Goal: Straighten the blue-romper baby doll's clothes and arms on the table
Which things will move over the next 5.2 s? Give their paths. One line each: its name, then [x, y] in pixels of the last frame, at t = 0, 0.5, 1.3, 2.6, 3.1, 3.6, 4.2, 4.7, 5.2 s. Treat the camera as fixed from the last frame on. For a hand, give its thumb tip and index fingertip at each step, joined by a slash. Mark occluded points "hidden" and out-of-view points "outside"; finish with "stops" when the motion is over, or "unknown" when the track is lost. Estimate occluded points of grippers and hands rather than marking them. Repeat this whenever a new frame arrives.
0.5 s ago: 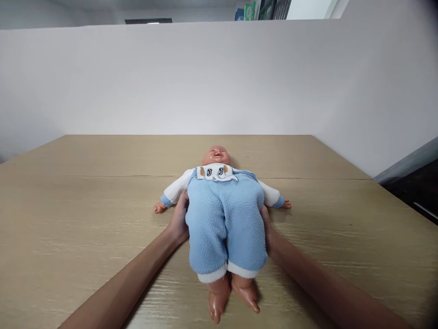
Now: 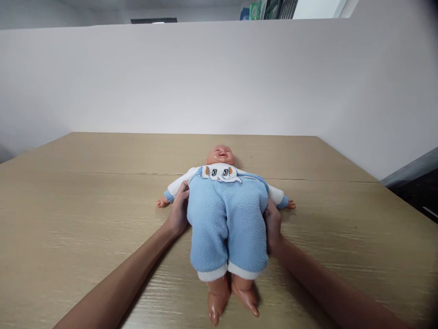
baby doll in blue romper: [227, 214] [224, 220] [219, 217] stops
left hand: [195, 192]/[195, 186] [194, 185]/[194, 192] [189, 182]/[188, 183] [172, 190]/[175, 188] [178, 177]/[181, 185] [185, 172]/[186, 181] [193, 166]/[191, 176] [204, 166]/[200, 172] [210, 167]/[208, 170]
right hand: [260, 194]/[259, 206] [260, 194]/[257, 193] [215, 164]/[214, 165] [198, 174]/[186, 173] [192, 184]/[197, 178] [195, 178]/[203, 177] [203, 177]/[209, 175] [204, 178]/[209, 175] [205, 173]/[210, 174]

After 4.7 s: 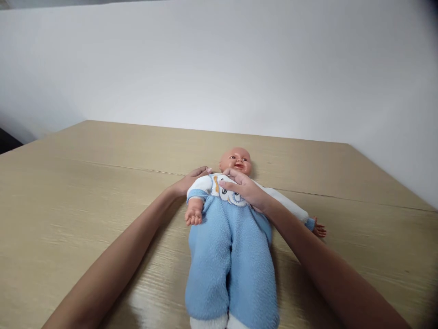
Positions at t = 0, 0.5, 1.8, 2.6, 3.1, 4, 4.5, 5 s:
left hand: [217, 171]/[211, 177] [224, 172]/[221, 174] [208, 184]/[212, 179] [242, 182]/[244, 179] [276, 195]/[278, 193] [268, 189]/[261, 189] [252, 175]/[253, 173] [250, 178]/[252, 174]
right hand: [217, 186]/[223, 182] [219, 180]/[223, 180] [233, 182]/[238, 181] [301, 235]/[299, 216] [283, 193]/[289, 184] unknown

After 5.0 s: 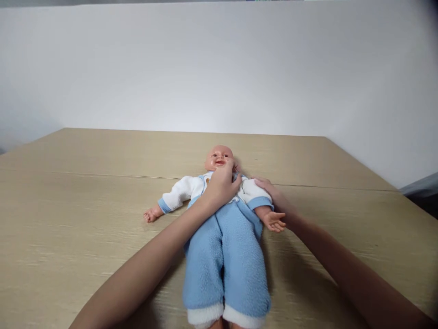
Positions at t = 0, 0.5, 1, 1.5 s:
left hand: [238, 175]/[240, 172] [240, 174]/[233, 172] [265, 195]/[258, 191] [262, 192]/[257, 189]
right hand: [253, 181]/[250, 181] [288, 193]/[287, 188] [260, 204]/[261, 214] [275, 207]/[281, 185]

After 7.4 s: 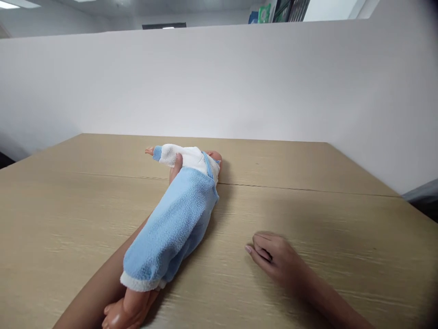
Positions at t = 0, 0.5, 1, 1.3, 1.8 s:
baby doll in blue romper: hidden hidden [200, 215] [210, 223] [228, 227]
right hand: [251, 247]/[268, 258] [249, 249]/[266, 259] [249, 249]/[267, 258] [250, 249]/[267, 258] [297, 199]/[276, 195]

